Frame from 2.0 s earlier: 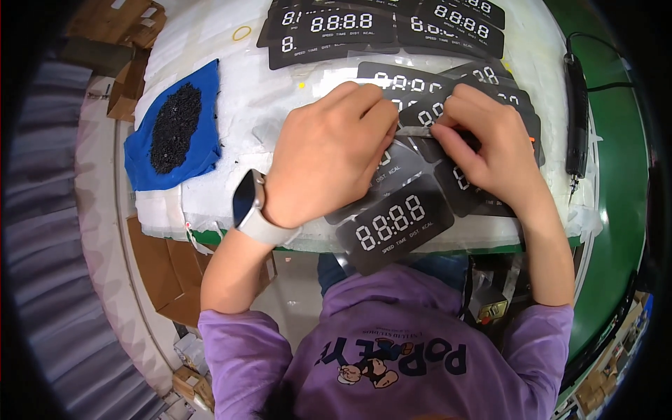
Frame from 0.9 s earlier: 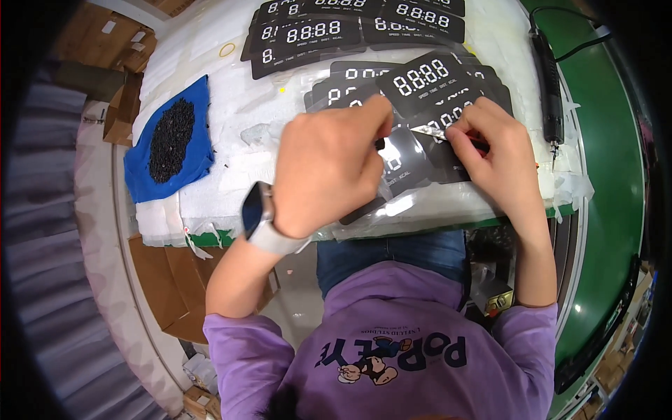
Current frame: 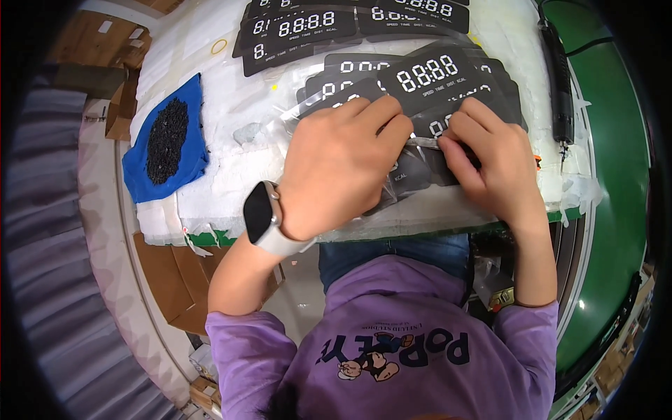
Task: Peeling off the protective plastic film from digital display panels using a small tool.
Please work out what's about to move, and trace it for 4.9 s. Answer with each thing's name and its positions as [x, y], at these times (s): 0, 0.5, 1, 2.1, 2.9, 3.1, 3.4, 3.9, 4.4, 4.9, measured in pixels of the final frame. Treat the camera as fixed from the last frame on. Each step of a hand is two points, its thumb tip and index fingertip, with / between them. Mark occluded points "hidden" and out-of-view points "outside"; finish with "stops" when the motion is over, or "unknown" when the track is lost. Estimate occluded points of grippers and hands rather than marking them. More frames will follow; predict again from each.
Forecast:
orange utility knife: [467, 150] [465, 139] [520, 117] [542, 150] [495, 101] [501, 103] [501, 99] [503, 107] [504, 109] [499, 103]
bunch of clear plastic film: [289, 126] [191, 187] [264, 90] [462, 86] hidden hidden hidden hidden hidden hidden
sheet of four black display panels: [412, 128] [405, 121] [387, 123] [458, 123] [425, 95] [436, 92] [438, 90] [438, 94] [437, 88] [431, 84]
left hand: [382, 142]/[387, 136] [171, 166]/[167, 170] [259, 75]/[244, 58] [460, 116]/[466, 108] [436, 97]/[443, 82] [436, 95]/[441, 82] [445, 102]/[446, 84] [437, 97]/[444, 85] [434, 96]/[438, 82] [429, 94]/[433, 81]
right hand: [447, 140]/[455, 136] [450, 129]/[462, 132] [513, 107]/[518, 109] [490, 140]/[495, 132] [436, 87]/[448, 84] [438, 87]/[451, 85] [437, 84]/[449, 82] [438, 94]/[451, 91] [438, 93]/[453, 91] [433, 90]/[445, 84]

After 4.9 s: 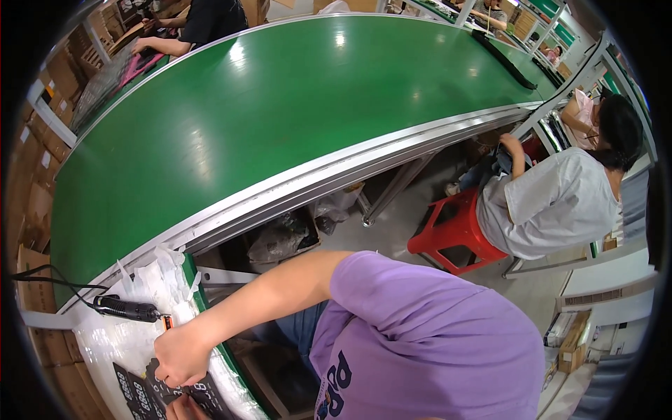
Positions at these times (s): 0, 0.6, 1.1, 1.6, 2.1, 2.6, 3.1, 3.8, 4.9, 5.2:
orange utility knife: [169, 330] [165, 350] [165, 395] [140, 339] [165, 336] [145, 345] [159, 340] [128, 311] [184, 376] [188, 377]
sheet of four black display panels: [184, 393] [187, 399] [195, 408] [210, 416] [210, 416] [210, 416] [210, 416] [210, 416] outside outside
right hand: [187, 386]/[179, 375] [166, 380]/[162, 365] [177, 396]/[173, 385] [147, 344]/[150, 342] [171, 349]/[171, 335] [140, 360]/[151, 344] [154, 352]/[156, 339] [98, 299]/[106, 310] [185, 387]/[184, 378] [184, 385]/[186, 380]

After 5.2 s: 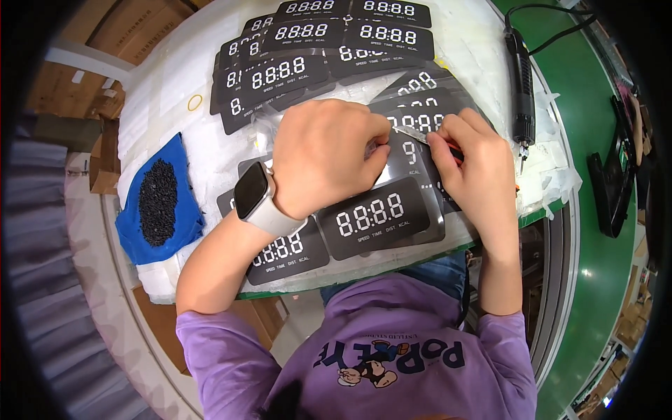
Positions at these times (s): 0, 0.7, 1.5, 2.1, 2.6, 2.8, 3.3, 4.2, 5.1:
orange utility knife: [452, 150] [456, 159] [489, 133] outside [403, 169] [438, 140] [426, 130] [425, 136] [420, 128]
bunch of clear plastic film: [268, 128] [271, 124] [276, 108] [113, 84] [213, 87] [253, 118] [247, 137] [244, 133] [245, 119]
sheet of four black display panels: [313, 205] [309, 199] [317, 170] [363, 30] [327, 38] stops
sheet of four black display panels: hidden hidden hidden [338, 189] [338, 189] [373, 158] [381, 161] stops
left hand: [378, 149]/[373, 141] [385, 140]/[392, 130] [393, 122]/[391, 122] [100, 49]/[91, 86] [188, 60]/[207, 10] [258, 73]/[260, 57] [350, 131]/[340, 125] [351, 131]/[347, 120] [342, 129]/[341, 124]
right hand: [435, 134]/[445, 141] [427, 148]/[442, 152] [434, 126]/[433, 109] outside [372, 197]/[375, 143] [419, 183]/[404, 119] [403, 113]/[413, 109] [405, 120]/[418, 124] [398, 120]/[413, 121]

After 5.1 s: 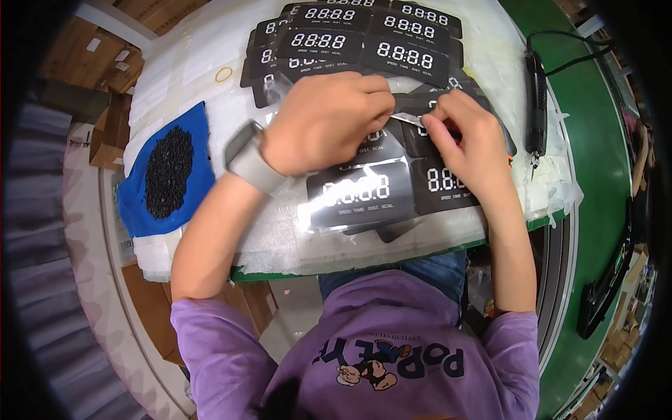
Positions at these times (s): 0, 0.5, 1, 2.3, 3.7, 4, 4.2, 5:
orange utility knife: [446, 128] [451, 117] [472, 174] [463, 180] [483, 141] [473, 145] [472, 147] [483, 153]
bunch of clear plastic film: [281, 94] [178, 89] [304, 130] [294, 187] [311, 99] stops
sheet of four black display panels: [407, 156] [415, 151] [418, 150] [413, 155] [352, 178] [354, 178] [355, 176] [352, 181]
left hand: [375, 119]/[376, 113] [207, 55]/[180, 61] [374, 154]/[381, 139] [351, 186]/[339, 176] [413, 136]/[416, 126] [420, 135]/[411, 129] [417, 132]/[413, 125] [414, 129]/[419, 120]
right hand: [426, 119]/[440, 121] [431, 104]/[448, 111] [455, 161]/[468, 167] [448, 163]/[457, 166] [467, 121]/[475, 128] [456, 127]/[467, 133] [454, 131]/[464, 133] [447, 141]/[462, 146]

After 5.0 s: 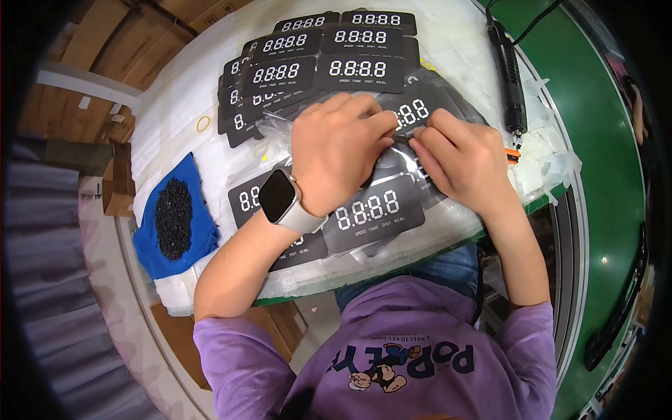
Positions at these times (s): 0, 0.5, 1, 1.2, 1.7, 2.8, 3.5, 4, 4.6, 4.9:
orange utility knife: [457, 147] [458, 146] [451, 143] [447, 144] [453, 134] [452, 200] [454, 202] [451, 197] stops
bunch of clear plastic film: [277, 134] [278, 128] [281, 110] [276, 126] [191, 142] [285, 166] [289, 162] [287, 159] [289, 157] [294, 151]
sheet of four black display panels: [318, 208] [318, 208] [312, 205] [312, 204] [306, 195] [306, 185] [306, 182] [306, 181] [305, 175] [312, 174]
left hand: [383, 138]/[384, 130] [384, 138]/[390, 127] [371, 140]/[372, 134] [306, 171]/[306, 164] [182, 59]/[165, 81] [382, 173]/[383, 168] [390, 178]/[399, 169] [387, 176]/[397, 160] [388, 174]/[397, 164] [387, 171]/[385, 167]
right hand: [418, 143]/[433, 144] [427, 153]/[430, 149] [414, 147]/[399, 131] [412, 147]/[395, 126] [428, 129]/[414, 113] [431, 188]/[438, 189] [428, 193]/[431, 187] [420, 180]/[429, 179] [421, 189]/[419, 176] [420, 187]/[421, 177]

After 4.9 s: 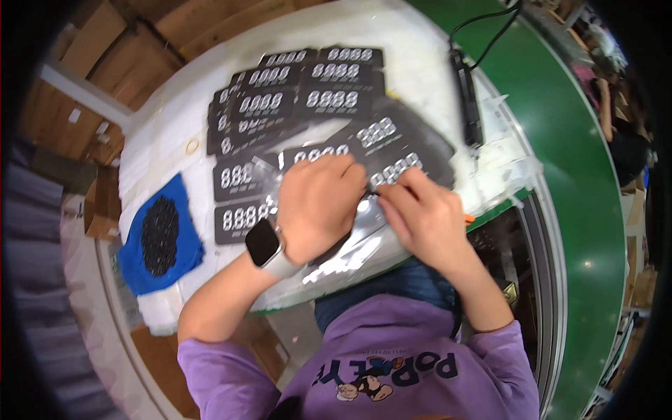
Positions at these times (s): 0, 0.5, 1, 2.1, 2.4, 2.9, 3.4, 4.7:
orange utility knife: [420, 206] [415, 168] [493, 74] [387, 150] [380, 149] [379, 152] [378, 147] [383, 149]
bunch of clear plastic film: [273, 173] [271, 183] [184, 187] [235, 180] [233, 180] [234, 177] [234, 170] [235, 167]
sheet of four black display panels: [289, 194] [299, 203] [365, 56] [310, 81] stops
sheet of four black display panels: hidden hidden [306, 196] [352, 173] [351, 174] [350, 174] [347, 172] [353, 170]
left hand: [357, 190]/[354, 186] [369, 198]/[361, 196] [125, 135]/[143, 89] [313, 165]/[314, 155] [314, 166]/[314, 158] [317, 163]/[320, 154] [311, 152]/[313, 152] [321, 154]/[319, 150]
right hand: [388, 203]/[388, 193] [376, 170]/[385, 167] [453, 39]/[459, 57] [358, 137]/[369, 135] [355, 139]/[365, 136] [352, 153]/[360, 147] [356, 143]/[367, 139] [362, 144]/[371, 141]

